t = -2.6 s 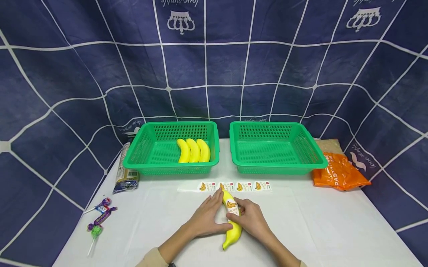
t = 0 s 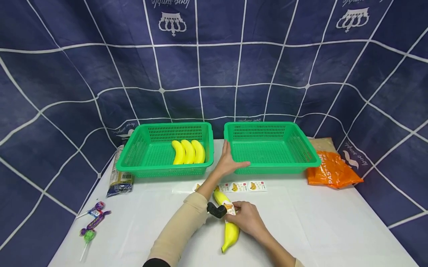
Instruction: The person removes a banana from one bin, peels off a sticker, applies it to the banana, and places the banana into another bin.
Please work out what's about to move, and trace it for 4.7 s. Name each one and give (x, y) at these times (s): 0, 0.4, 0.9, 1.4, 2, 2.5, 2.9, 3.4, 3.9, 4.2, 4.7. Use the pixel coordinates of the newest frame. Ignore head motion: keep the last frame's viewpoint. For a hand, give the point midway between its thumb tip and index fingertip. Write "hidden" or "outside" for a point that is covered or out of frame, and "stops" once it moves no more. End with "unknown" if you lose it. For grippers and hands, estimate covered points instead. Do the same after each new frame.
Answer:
yellow banana with label: (231, 220) (236, 216) (258, 206) (275, 184) (288, 154) (287, 136) (284, 135) (284, 141) (283, 146) stops
right hand: (226, 214) (230, 214) (253, 201) (270, 181) (284, 152) (283, 136) (283, 135) (284, 141) (285, 147) stops

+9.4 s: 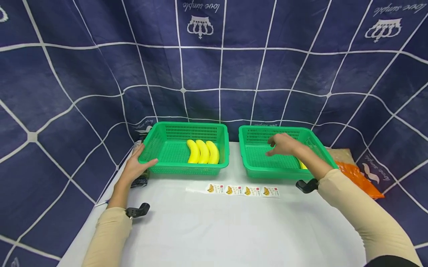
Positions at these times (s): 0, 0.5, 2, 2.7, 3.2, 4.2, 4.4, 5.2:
yellow banana: (194, 151) (194, 151) (194, 151) (194, 151) (191, 153) (196, 140) (200, 138) (226, 148)
right hand: (265, 150) (236, 141) (192, 136) (191, 147) (186, 152) (193, 137) (197, 135) (224, 144)

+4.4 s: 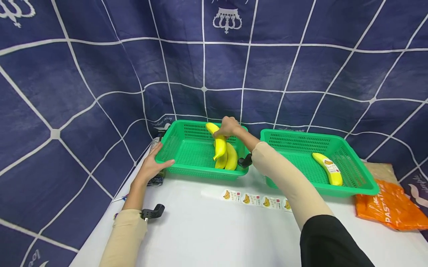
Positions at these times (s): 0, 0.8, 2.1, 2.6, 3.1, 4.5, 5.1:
yellow banana: (219, 141) (248, 156) (266, 226) (265, 232) stops
right hand: (216, 137) (246, 151) (262, 222) (263, 230) stops

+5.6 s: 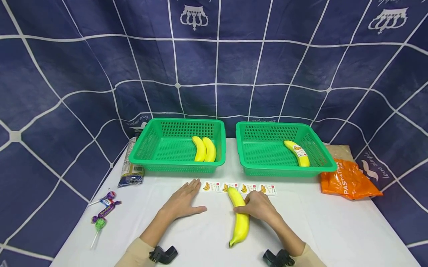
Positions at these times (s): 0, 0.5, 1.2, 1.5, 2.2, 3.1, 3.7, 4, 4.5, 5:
white banana sticker: (211, 187) (211, 187) (211, 187) (211, 187) (207, 187) (209, 187) (219, 183) (223, 181) (231, 183) (239, 190)
right hand: (240, 214) (238, 205) (203, 191) (204, 190) (202, 189) (205, 186) (214, 179) (220, 176) (228, 176) (236, 184)

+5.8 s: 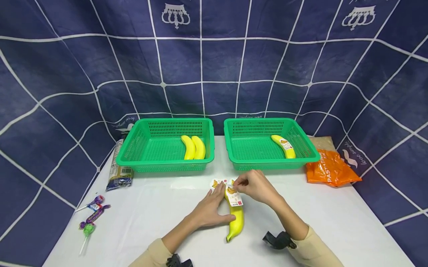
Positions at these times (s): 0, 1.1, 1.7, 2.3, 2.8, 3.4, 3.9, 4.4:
right hand: (233, 191) (233, 200) (233, 199) (235, 198) (236, 197) (235, 197) (235, 198) (238, 202)

